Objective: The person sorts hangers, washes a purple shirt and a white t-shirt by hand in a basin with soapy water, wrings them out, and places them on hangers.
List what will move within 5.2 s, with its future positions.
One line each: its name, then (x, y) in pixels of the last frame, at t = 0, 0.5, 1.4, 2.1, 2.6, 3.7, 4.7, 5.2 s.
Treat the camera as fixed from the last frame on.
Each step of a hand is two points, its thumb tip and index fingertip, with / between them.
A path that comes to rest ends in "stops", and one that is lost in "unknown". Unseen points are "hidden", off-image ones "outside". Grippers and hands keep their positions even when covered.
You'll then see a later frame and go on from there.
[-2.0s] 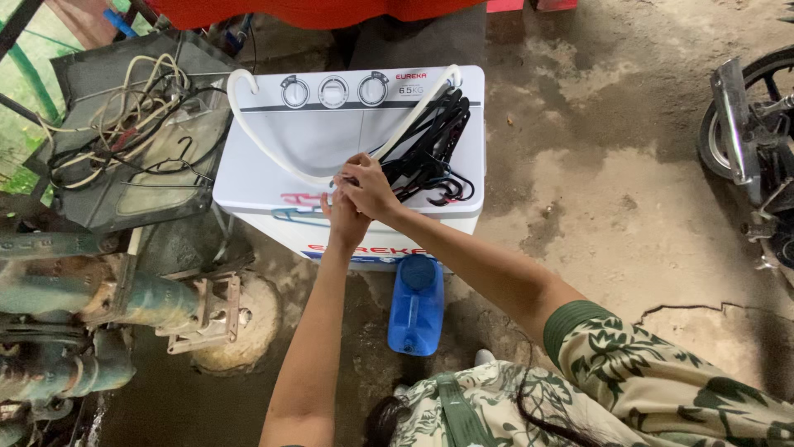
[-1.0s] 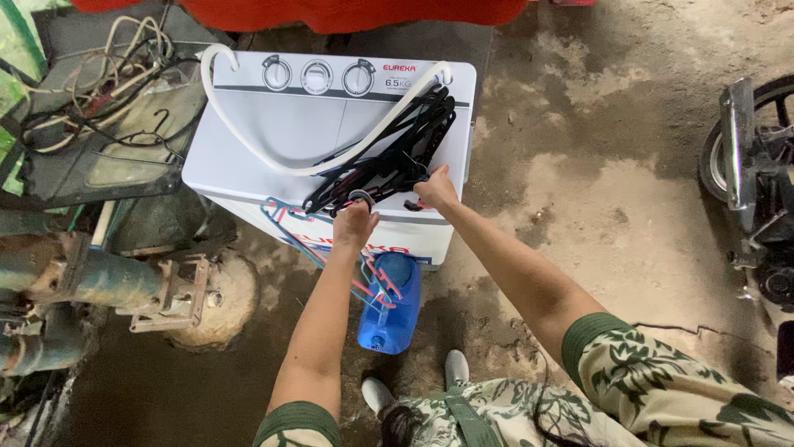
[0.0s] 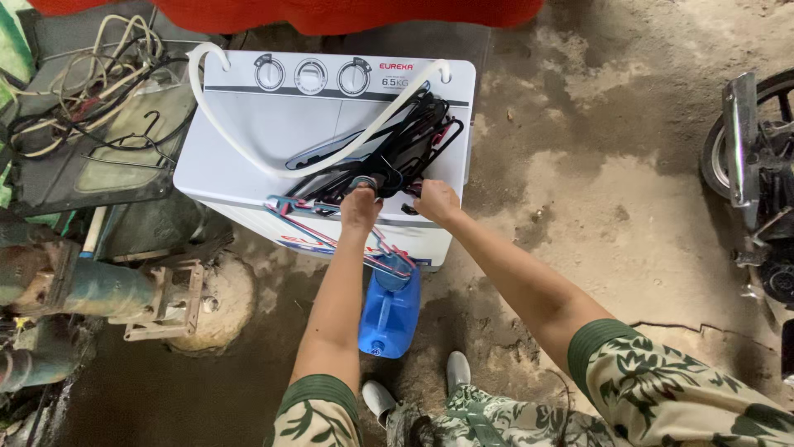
bunch of colored plastic hangers: (341, 233) (330, 224) (335, 233) (330, 248) (349, 279) (330, 420) (314, 414) (322, 328)
bunch of black and pink hangers: (412, 159) (413, 160) (435, 184) (419, 222) (398, 235) (335, 367) (322, 390) (321, 314)
left hand: (381, 201)/(368, 193) (356, 190)/(352, 185) (367, 202)/(362, 198) (335, 198)/(340, 197) (340, 217)/(337, 215) (293, 360)/(290, 362) (263, 371)/(271, 366) (307, 284)/(299, 287)
right hand: (417, 202)/(425, 193) (426, 196)/(425, 181) (414, 216)/(411, 208) (415, 220)/(423, 227) (376, 212)/(377, 217) (302, 339)/(305, 353) (282, 350)/(293, 372) (299, 266)/(310, 296)

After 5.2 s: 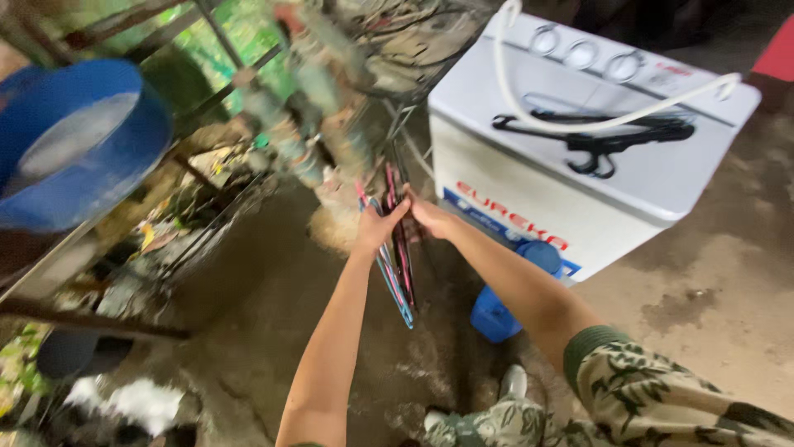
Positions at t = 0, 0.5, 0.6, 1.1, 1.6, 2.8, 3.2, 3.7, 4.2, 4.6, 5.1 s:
bunch of colored plastic hangers: (392, 248) (435, 189) (436, 190) (463, 195) (470, 163) (460, 104) (455, 113) (451, 130) (404, 223) (327, 314) (192, 370)
bunch of black and pink hangers: (399, 236) (451, 188) (451, 190) (469, 200) hidden hidden hidden hidden hidden hidden hidden
thin black wire hanger: outside outside outside outside outside outside outside outside (374, 153) hidden hidden
left hand: (406, 204)/(395, 204) (438, 137)/(434, 148) (451, 140)/(444, 154) (468, 120)/(463, 136) (440, 98)/(446, 108) (438, 87)/(422, 91) (430, 87)/(413, 92) (441, 104)/(435, 107) (401, 202)/(401, 210) (292, 281)/(295, 285) (156, 359)/(156, 350)
right hand: (405, 186)/(397, 216) (444, 161)/(438, 157) (439, 171)/(443, 153) (441, 172)/(446, 165) (469, 135)/(470, 139) (462, 80)/(467, 79) (453, 91)/(458, 88) (450, 102)/(458, 96) (394, 193)/(390, 199) (307, 295)/(304, 297) (150, 367)/(150, 360)

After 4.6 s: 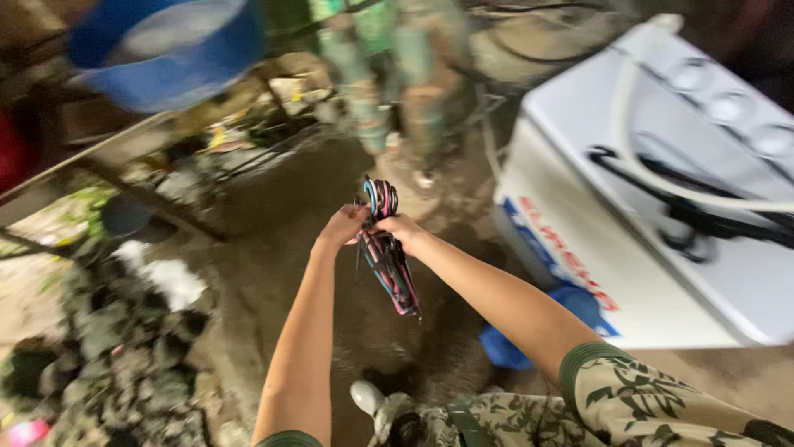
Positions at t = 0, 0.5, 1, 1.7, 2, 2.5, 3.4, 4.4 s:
bunch of colored plastic hangers: (387, 251) (250, 257) (165, 211) (112, 168) (140, 177) (143, 184) (124, 181) (140, 184)
left hand: (366, 209)/(365, 214) (232, 235)/(232, 228) (149, 215)/(137, 204) (120, 192)/(135, 193) (125, 201)/(137, 200) (142, 210)/(118, 217) (138, 197)/(144, 193) (169, 201)/(157, 194)
right hand: (375, 227)/(372, 227) (230, 240)/(231, 234) (152, 212)/(158, 193) (125, 197)/(119, 169) (148, 201)/(144, 181) (149, 204)/(143, 189) (136, 193)/(130, 171) (167, 193)/(168, 199)

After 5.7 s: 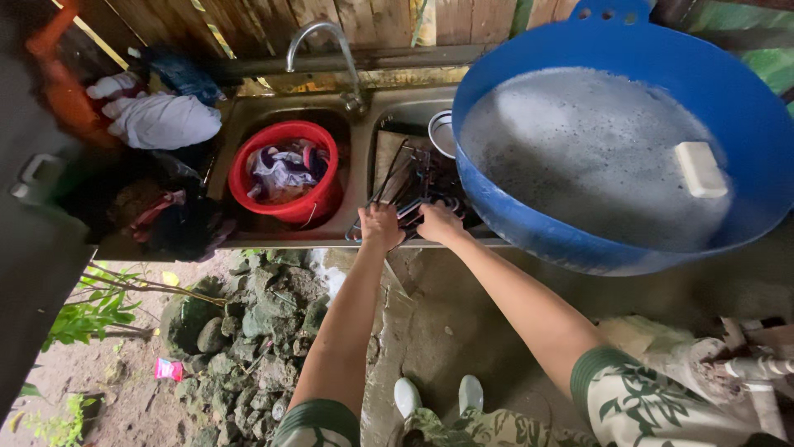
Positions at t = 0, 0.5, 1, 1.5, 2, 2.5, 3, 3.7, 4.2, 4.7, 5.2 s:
bunch of colored plastic hangers: (407, 201) (409, 201) (407, 203) (397, 224) stops
white and purple garment: (284, 169) (284, 169) (284, 169) (284, 169) (293, 191) (288, 187) (282, 179) (273, 171) (279, 171) (291, 182) (283, 181)
left hand: (399, 233)/(390, 211) (395, 226)/(388, 199) (381, 220)/(372, 200) (321, 213)/(310, 194) (313, 230)/(305, 217) (310, 223)/(311, 226) (309, 216)/(298, 222) (295, 204)/(291, 203) (302, 222)/(293, 183) (313, 235)/(299, 222) (306, 222)/(288, 207)
right hand: (423, 229)/(423, 214) (427, 223)/(424, 207) (414, 221)/(411, 209) (359, 210)/(352, 198) (325, 214)/(321, 190) (318, 214)/(328, 211) (311, 209)/(322, 208) (307, 210)/(322, 197) (301, 204)/(300, 191) (321, 222)/(320, 216) (315, 212)/(315, 201)

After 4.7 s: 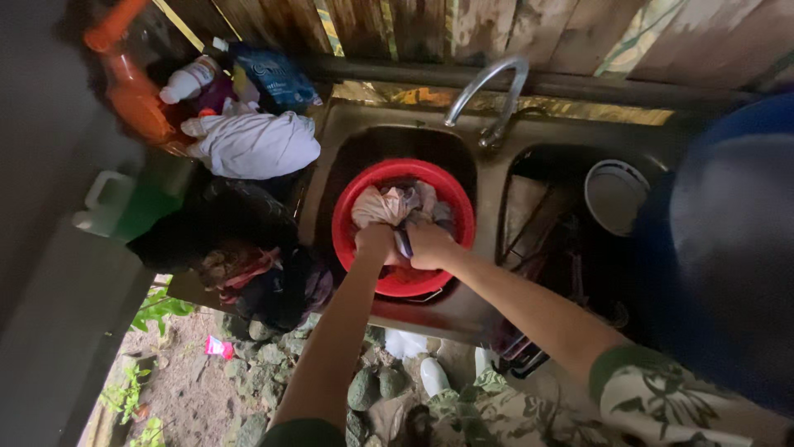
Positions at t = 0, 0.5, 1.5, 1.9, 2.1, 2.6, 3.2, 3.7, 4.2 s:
white and purple garment: (407, 223) (400, 225) (394, 227) (397, 218) (429, 238) (412, 220) stops
peach garment: hidden hidden (415, 258) (416, 249) (387, 229) (385, 226) (387, 234) (388, 230) (383, 226)
left hand: (405, 268)/(386, 244) (404, 258)/(380, 229) (426, 256)/(435, 247) (412, 260)/(414, 252) (402, 216)/(401, 209) (389, 206)/(393, 189) (396, 252)/(395, 212) (379, 246)/(362, 211) (370, 240)/(365, 206)
right hand: (418, 256)/(414, 244) (410, 239)/(407, 222) (434, 251)/(414, 205) (436, 229)/(408, 199) (440, 224)/(419, 191) (415, 272)/(407, 274) (395, 287)/(392, 288) (394, 278)/(382, 277) (399, 250)/(403, 251)

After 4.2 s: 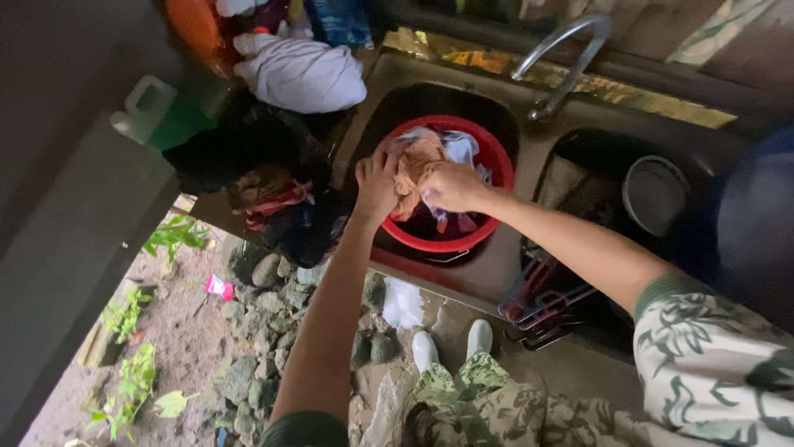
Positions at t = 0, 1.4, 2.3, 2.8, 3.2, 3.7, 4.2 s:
white and purple garment: (459, 151) (441, 169) (448, 177) (498, 144) stops
peach garment: (418, 168) (433, 143) (409, 154) (426, 128) stops
black garment: hidden hidden hidden (431, 213) (443, 187) (419, 166) (418, 156)
left hand: (398, 182)/(401, 145) (411, 199)/(426, 156) (399, 208)/(368, 153) (392, 200)/(373, 150) (405, 204)/(396, 168) (409, 181)/(389, 148) (401, 172)/(389, 158)
right hand: (429, 196)/(433, 199) (427, 242)/(424, 240) (424, 248)/(409, 240) (441, 224)/(421, 200) (454, 161)/(450, 163) (449, 152)/(457, 123) (438, 231)/(420, 235)

